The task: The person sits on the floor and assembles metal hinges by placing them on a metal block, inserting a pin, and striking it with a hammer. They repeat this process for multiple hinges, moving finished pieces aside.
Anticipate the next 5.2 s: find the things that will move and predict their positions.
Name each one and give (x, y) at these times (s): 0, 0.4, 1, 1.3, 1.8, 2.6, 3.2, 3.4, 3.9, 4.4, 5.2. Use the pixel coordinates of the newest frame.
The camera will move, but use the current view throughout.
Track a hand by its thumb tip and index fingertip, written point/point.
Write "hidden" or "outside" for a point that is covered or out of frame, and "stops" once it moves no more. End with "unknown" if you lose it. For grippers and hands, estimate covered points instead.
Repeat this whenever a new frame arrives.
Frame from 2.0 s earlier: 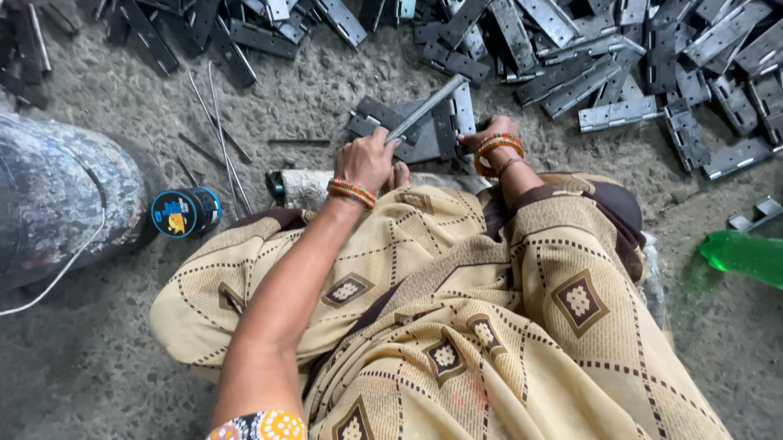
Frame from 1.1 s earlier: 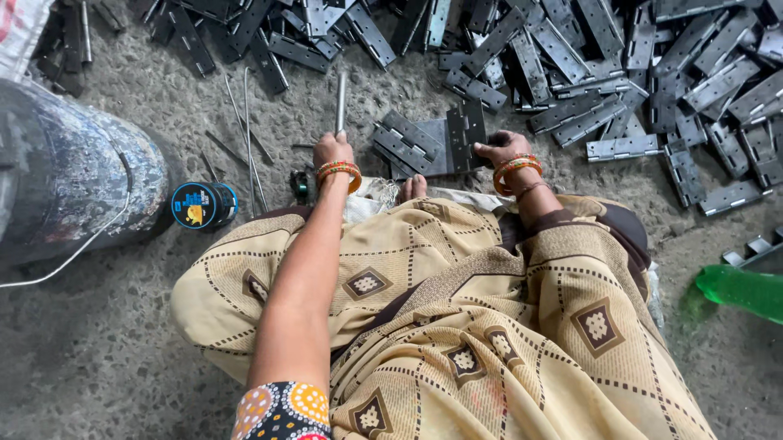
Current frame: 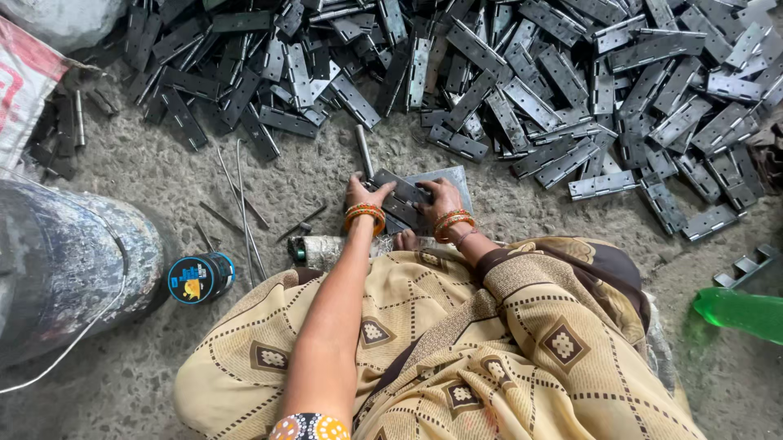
steel striking rod: (365, 154) (365, 154) (365, 154) (365, 154) (365, 154) (362, 163) (361, 166) (361, 169) (364, 167) (352, 171) (60, 377)
stack of metal hinges: (400, 199) (401, 203) (410, 202) (433, 199) (449, 180) (433, 196) stops
left hand: (393, 184)/(359, 175) (387, 187)/(360, 184) (400, 193)/(379, 190) (423, 201)/(403, 190) (431, 206)/(421, 191) (373, 195)/(370, 186) (369, 203)/(359, 194) (376, 217)/(361, 193) (369, 212)/(354, 184) (354, 205)/(349, 204) (199, 381)/(235, 279)
right hand: (418, 206)/(420, 184) (420, 206)/(431, 179) (420, 207)/(430, 206) (431, 194)/(434, 193) (438, 190)/(442, 176) (417, 204)/(420, 186) (414, 203)/(418, 184) (412, 204)/(416, 186) (415, 204)/(419, 185) (415, 203)/(417, 183) (408, 200)/(412, 182)

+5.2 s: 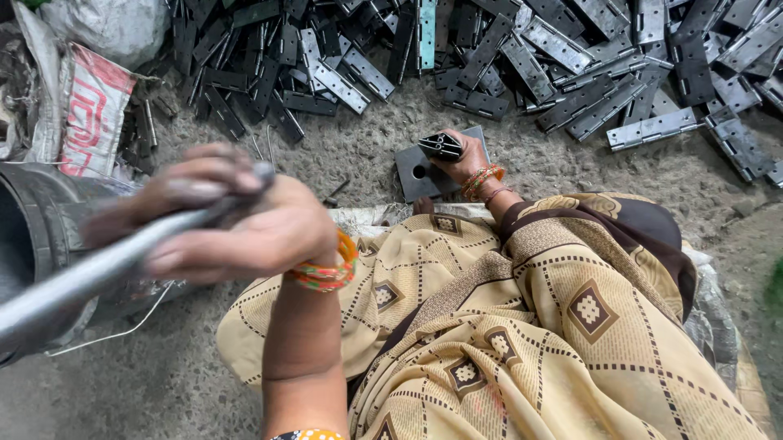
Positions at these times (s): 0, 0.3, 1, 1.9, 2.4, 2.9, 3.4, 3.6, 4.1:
steel striking rod: (116, 259) (436, 130) (397, 123) (440, 143) (217, 116) (442, 136) (205, 154) (429, 137) (385, 137)
stack of metal hinges: (442, 147) (444, 149) (436, 148) (448, 150) (442, 144) (448, 140) (440, 140) (448, 139) (479, 140)
left hand: (191, 259)/(219, 198) (427, 172)/(421, 170) (396, 162)/(396, 155) (428, 180)/(418, 183) (284, 170)/(305, 158) (427, 184)/(414, 192) (324, 183)/(336, 171) (420, 174)/(408, 182) (388, 161)/(385, 171)
right hand: (431, 161)/(432, 144) (432, 161)/(433, 140) (432, 165)/(430, 150) (432, 163)/(430, 148) (428, 157)/(432, 140) (440, 155)/(440, 140) (429, 155)/(434, 138) (429, 147)/(434, 132) (468, 135)/(477, 123)

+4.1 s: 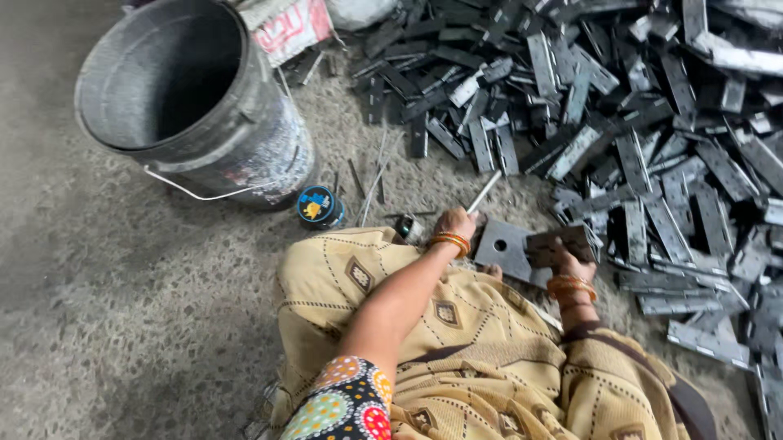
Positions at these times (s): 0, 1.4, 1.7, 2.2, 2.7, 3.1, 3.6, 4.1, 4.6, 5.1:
stack of metal hinges: (560, 247) (405, 258) (232, 123) hidden hidden hidden hidden hidden hidden hidden
silver steel hinge: (481, 145) (481, 145) (481, 145) (481, 145) (481, 145) (471, 139) (489, 150) (509, 124) (551, 227) (580, 213)
left hand: (477, 211)/(466, 217) (412, 299)/(420, 284) (264, 161)/(271, 158) (313, 114)/(317, 115) (473, 175)/(471, 174) (479, 160)/(457, 157) (490, 156)/(485, 161) (527, 150)/(512, 132) (532, 247)/(526, 237) (563, 222)/(556, 222)
right hand: (557, 237)/(566, 234) (393, 287)/(397, 241) (446, 311)/(454, 254) outside (637, 245)/(638, 235) (583, 238)/(582, 234) (570, 230)/(569, 225) (561, 231)/(558, 227) (547, 226)/(543, 239) (567, 217)/(565, 214)

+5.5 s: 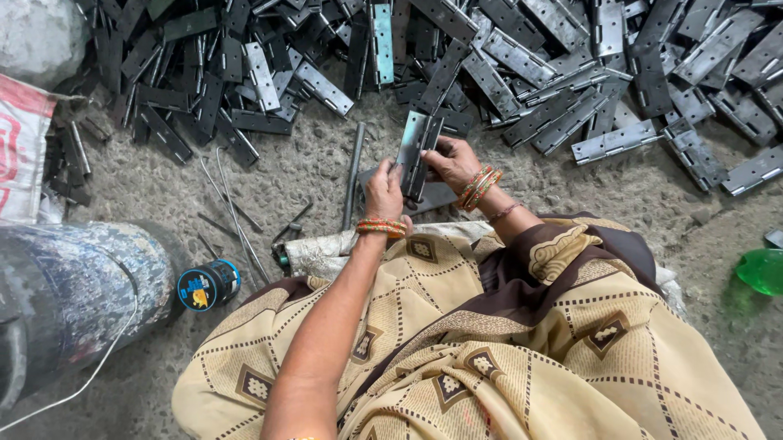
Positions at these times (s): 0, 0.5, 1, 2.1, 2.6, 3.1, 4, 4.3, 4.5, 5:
silver steel hinge: (417, 155) (413, 158) (307, 113) (433, 177) (430, 175) (431, 171) (428, 180) stops
bluish steel hinge: (383, 44) (383, 44) (383, 44) (383, 44) (384, 25) (371, 98) (241, 99) (377, 162) (395, 163) (422, 140)
left hand: (399, 166)/(398, 166) (389, 168)/(397, 170) (328, 154)/(327, 140) (393, 160)/(388, 162) (398, 39)/(367, 3) (362, 107)/(356, 94) (294, 125)/(249, 116) (378, 196)/(367, 192) (398, 192)/(386, 188) (414, 167)/(411, 166)
right hand: (423, 154)/(417, 148) (422, 157)/(416, 154) (461, 117)/(460, 111) (443, 172)/(448, 158) (441, 181)/(451, 152) (434, 176)/(449, 140) (447, 140)/(442, 127) (439, 150)/(434, 139) (412, 154)/(416, 148) (422, 135)/(421, 122)

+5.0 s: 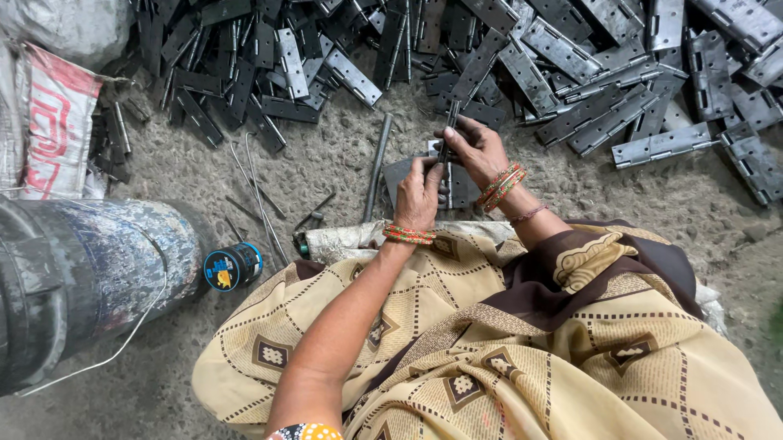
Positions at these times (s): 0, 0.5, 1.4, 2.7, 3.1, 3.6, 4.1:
steel striking rod: (378, 166) (378, 166) (387, 169) (507, 162) outside (477, 166) (413, 208)
silver steel hinge: (455, 183) (442, 169) (439, 194) stops
bluish steel hinge: (449, 134) (480, 127) (499, 162) (507, 162) (505, 157) (496, 172) (496, 155)
left hand: (438, 164)/(436, 163) (455, 172)/(452, 154) (387, 201)/(370, 186) (446, 163)/(436, 154) (569, 80)/(575, 38) (422, 185)/(415, 177) (381, 217)/(375, 214)
right hand: (449, 130)/(449, 115) (482, 102)/(491, 91) (487, 159)/(511, 143) (493, 160)/(502, 153) (491, 160)/(499, 151) (487, 166)/(497, 160) (483, 168)/(505, 150)

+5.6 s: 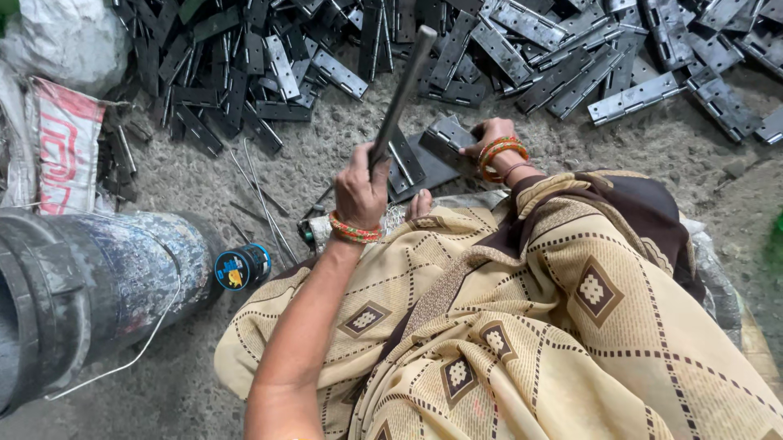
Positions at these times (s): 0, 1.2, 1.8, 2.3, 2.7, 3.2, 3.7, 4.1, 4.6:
steel striking rod: (400, 98) (409, 154) (43, 275) (435, 116) (5, 237) (412, 97) (407, 125) (344, 150) (319, 187)
bluish steel hinge: (449, 143) (465, 147) (439, 131) (445, 128) (433, 126) (436, 134) (438, 126) (468, 125) (407, 122)
left hand: (384, 157)/(375, 149) (397, 181)/(385, 185) (129, 282)/(142, 206) (412, 156)/(408, 159) (49, 277)/(42, 234) (404, 147)/(400, 145) (409, 160)/(402, 166) (370, 152)/(375, 163) (391, 142)/(384, 132)
right hand: (462, 151)/(476, 133) (463, 151)/(475, 139) (443, 140)/(439, 121) (443, 139)/(437, 120) (440, 135)/(432, 116) (444, 140)/(445, 128) (439, 134)/(435, 120) (471, 124)/(475, 121) (418, 118)/(421, 123)

